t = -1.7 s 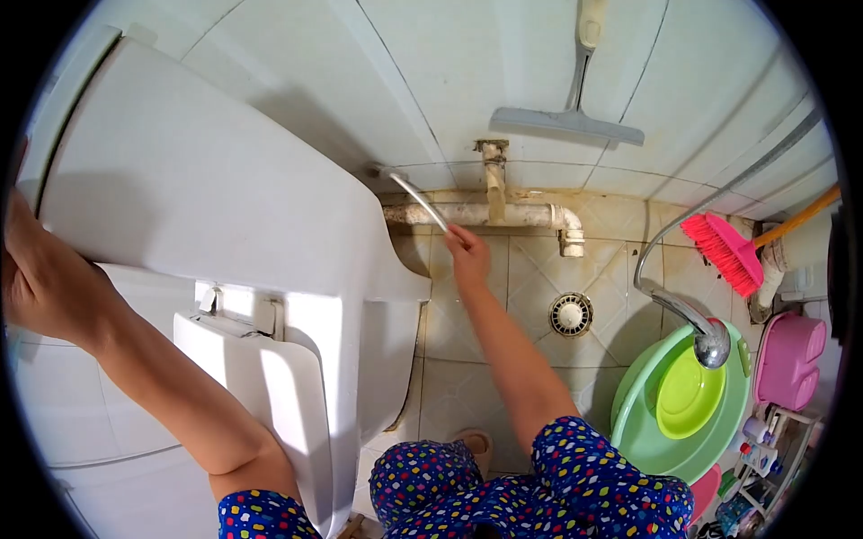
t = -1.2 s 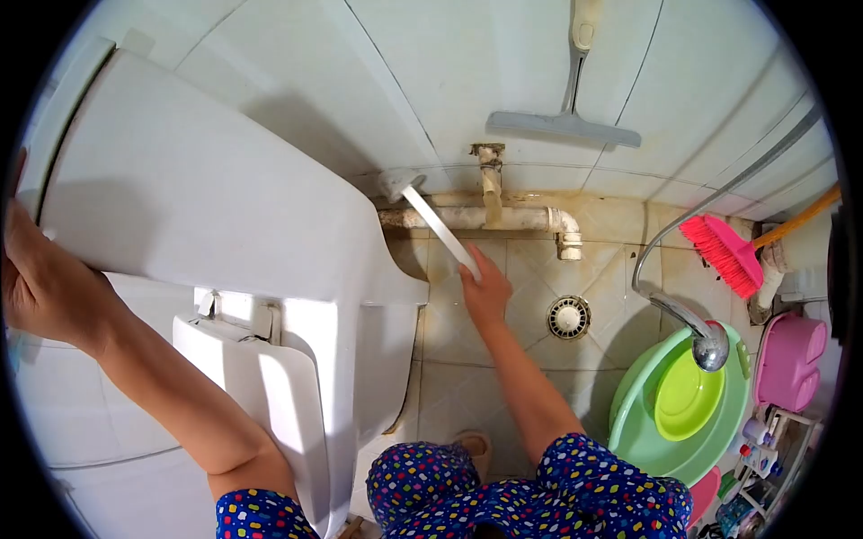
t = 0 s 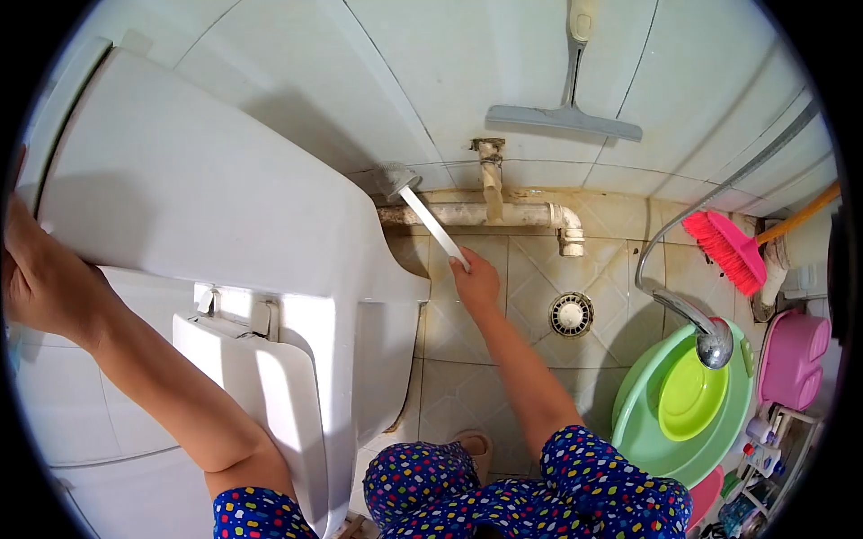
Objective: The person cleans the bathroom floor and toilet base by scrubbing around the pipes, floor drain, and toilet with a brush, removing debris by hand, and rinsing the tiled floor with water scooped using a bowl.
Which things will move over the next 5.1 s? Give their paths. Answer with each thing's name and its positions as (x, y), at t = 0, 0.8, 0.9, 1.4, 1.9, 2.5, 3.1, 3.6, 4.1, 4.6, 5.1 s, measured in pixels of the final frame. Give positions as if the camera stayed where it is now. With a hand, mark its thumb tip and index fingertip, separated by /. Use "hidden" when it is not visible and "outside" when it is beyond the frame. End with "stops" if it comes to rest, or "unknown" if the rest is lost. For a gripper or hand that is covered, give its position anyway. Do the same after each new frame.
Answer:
white-handled scrub brush with gray head: (429, 220) (428, 220) (418, 216) (415, 194) (449, 164) (491, 322) (504, 337) stops
small lime-green plastic bowl: (692, 395) (692, 395) (692, 395) (692, 395) (692, 395) (692, 395) (692, 395) (692, 395) (692, 395) (688, 412) (647, 405)
right hand: (455, 260)/(459, 248) (454, 260)/(459, 242) (446, 257)/(451, 238) (454, 253)/(460, 233) (487, 245)/(496, 222) (529, 370)/(530, 355) unknown

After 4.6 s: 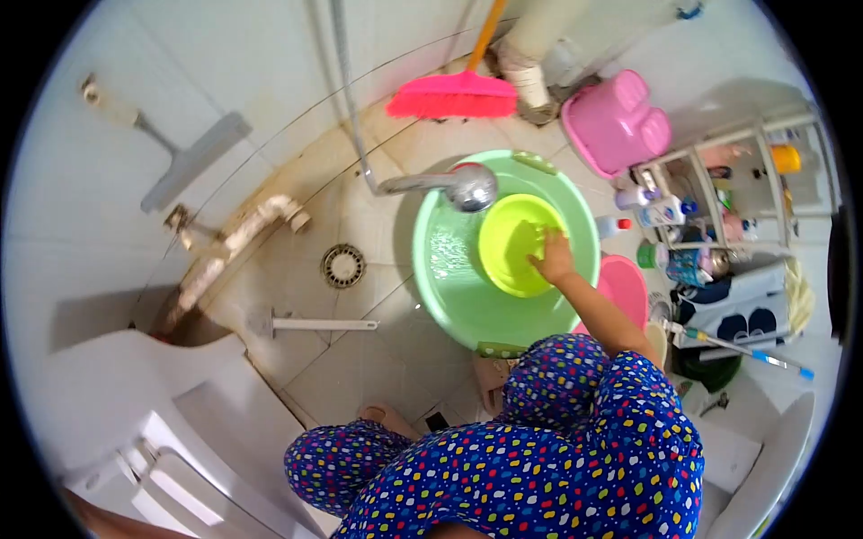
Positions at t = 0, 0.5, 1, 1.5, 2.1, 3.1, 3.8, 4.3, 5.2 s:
white-handled scrub brush with gray head: (314, 323) (314, 323) (314, 323) (314, 323) (314, 323) (306, 319) (311, 317) (307, 320) (287, 334)
small lime-green plastic bowl: (522, 245) (486, 267) (531, 226) (489, 267) (481, 254) (358, 203) (359, 218) (540, 254) (549, 265)
right hand: (528, 270)/(537, 240) (524, 274)/(526, 274) (559, 256)/(572, 228) (527, 291)/(521, 285) (545, 283)/(531, 261) (397, 216)/(387, 195) (441, 239)/(409, 192) (577, 278)/(582, 245) (582, 304)/(576, 290)

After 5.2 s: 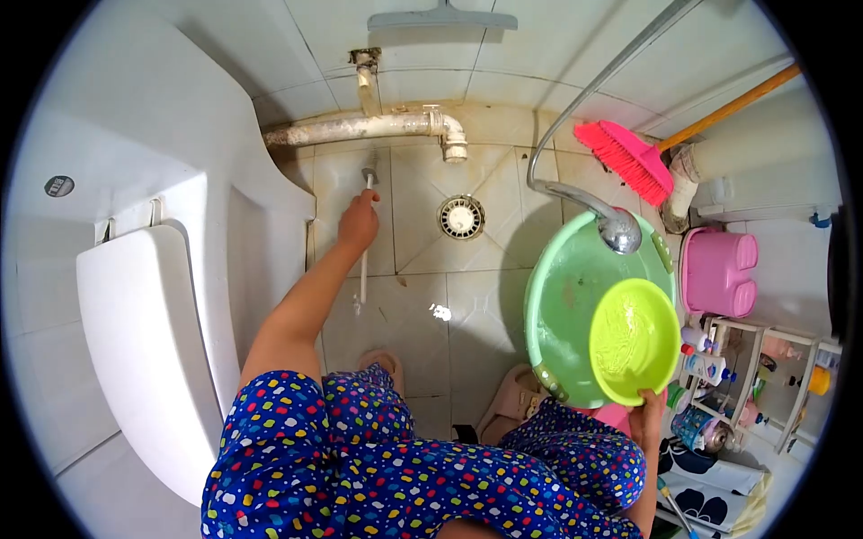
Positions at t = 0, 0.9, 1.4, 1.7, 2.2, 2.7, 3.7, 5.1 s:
white-handled scrub brush with gray head: (365, 237) (403, 172) (427, 185) (447, 190) (466, 150) (418, 103) (407, 99) (446, 88)
small lime-green plastic bowl: (634, 341) (578, 101) (624, 345) (603, 324) (593, 305) stops
left hand: (372, 210)/(373, 197) (401, 143)/(398, 128) (429, 160)/(430, 152) (446, 166)/(443, 161) (457, 127)/(456, 121) (439, 100)/(439, 94) (418, 102)/(416, 94) (460, 109)/(449, 87)
right hand: (643, 389)/(643, 375) (630, 152)/(620, 143) (657, 377)/(650, 365) (632, 346)/(630, 340) (493, 183)/(478, 170) (438, 113)/(430, 105) (423, 127)/(421, 115) (473, 142)/(470, 118)

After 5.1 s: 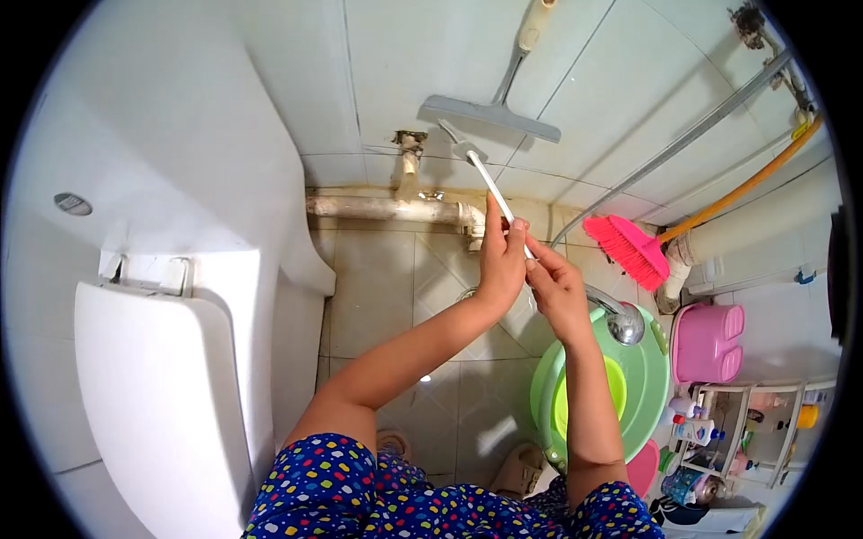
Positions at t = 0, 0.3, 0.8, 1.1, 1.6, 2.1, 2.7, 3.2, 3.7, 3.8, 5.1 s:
white-handled scrub brush with gray head: (495, 193) (386, 165) (430, 107) (432, 103) (414, 106) (471, 117) (457, 112) (373, 200) (365, 189) (357, 185) (527, 240)
left hand: (512, 221)/(501, 195) (404, 163)/(407, 158) (453, 134)/(443, 111) (464, 127)/(437, 103) (446, 124)/(429, 101) (487, 139)/(468, 111) (474, 135)/(454, 110) (385, 204)/(383, 186) (370, 193)/(376, 186) (363, 193)/(368, 187) (483, 282)/(480, 271)
right hand: (523, 258)/(520, 231) (417, 189)/(410, 176) (463, 182)/(454, 159) (478, 175)/(465, 152) (464, 172)/(453, 149) (504, 189)/(493, 161) (486, 184)/(475, 160) (400, 237)/(394, 219) (383, 219)/(380, 207) (378, 215)/(375, 205) (553, 284)/(549, 263)

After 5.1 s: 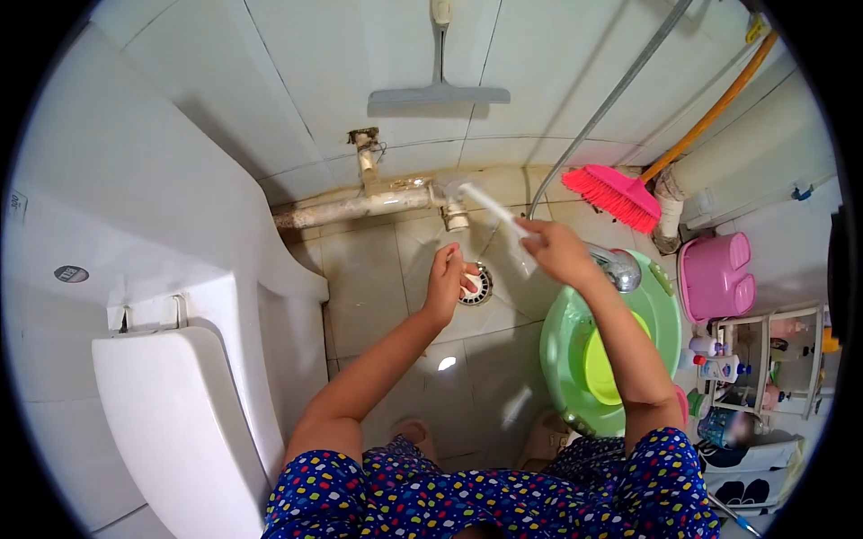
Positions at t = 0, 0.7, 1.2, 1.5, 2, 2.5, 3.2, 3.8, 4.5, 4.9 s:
white-handled scrub brush with gray head: (491, 206) (552, 150) (582, 121) (580, 121) (572, 119) (564, 128) (530, 148) (562, 119) (569, 126) (568, 146)
left hand: (460, 257)/(457, 246) (424, 253)/(425, 241) (454, 241)/(456, 229) (556, 173)/(549, 158) (612, 170)/(590, 142) (602, 186)/(583, 155) (553, 174)/(544, 163) (590, 157)/(589, 147) (599, 172)/(598, 155) (611, 182)/(614, 191)
right hand: (525, 244)/(520, 224) (569, 181)/(568, 168) (610, 159)/(603, 144) (607, 158)/(597, 143) (594, 156)/(585, 147) (587, 166)/(578, 156) (549, 177)/(547, 160) (574, 156)/(570, 141) (585, 177)/(580, 147) (602, 190)/(591, 167)

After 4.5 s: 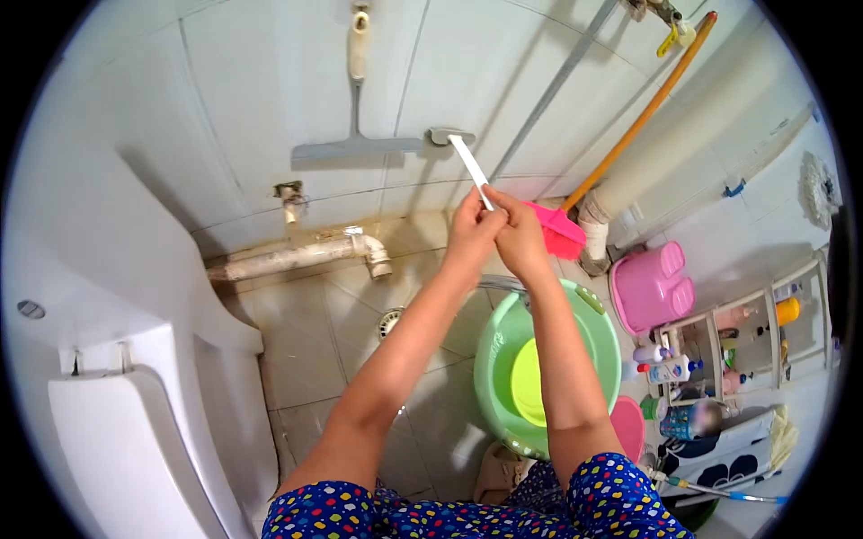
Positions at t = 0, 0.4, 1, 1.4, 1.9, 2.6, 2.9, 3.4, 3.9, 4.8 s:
white-handled scrub brush with gray head: (473, 168) (472, 188) (490, 269) (499, 279) (489, 240) (422, 263) (435, 235) (404, 223) (407, 235) (384, 237)
gray squeegee with cream handle: (356, 109) (356, 109) (356, 109) (349, 106) (298, 165) (316, 358) (321, 351) stops
left hand: (503, 208)/(503, 193) (513, 216)/(519, 224) (364, 125)/(337, 117) (359, 99)/(338, 94) (309, 169)/(293, 145) (342, 329)/(343, 319) (365, 310)/(363, 302) (360, 349)/(358, 310) stops
right hand: (492, 215)/(487, 187) (508, 225)/(498, 204) (535, 315)/(531, 304) (541, 324)/(535, 309) (540, 294)/(535, 274) (448, 286)/(440, 278) (459, 246)/(453, 240) (449, 224)/(435, 218) (437, 258)/(431, 247) (409, 255)/(405, 247)

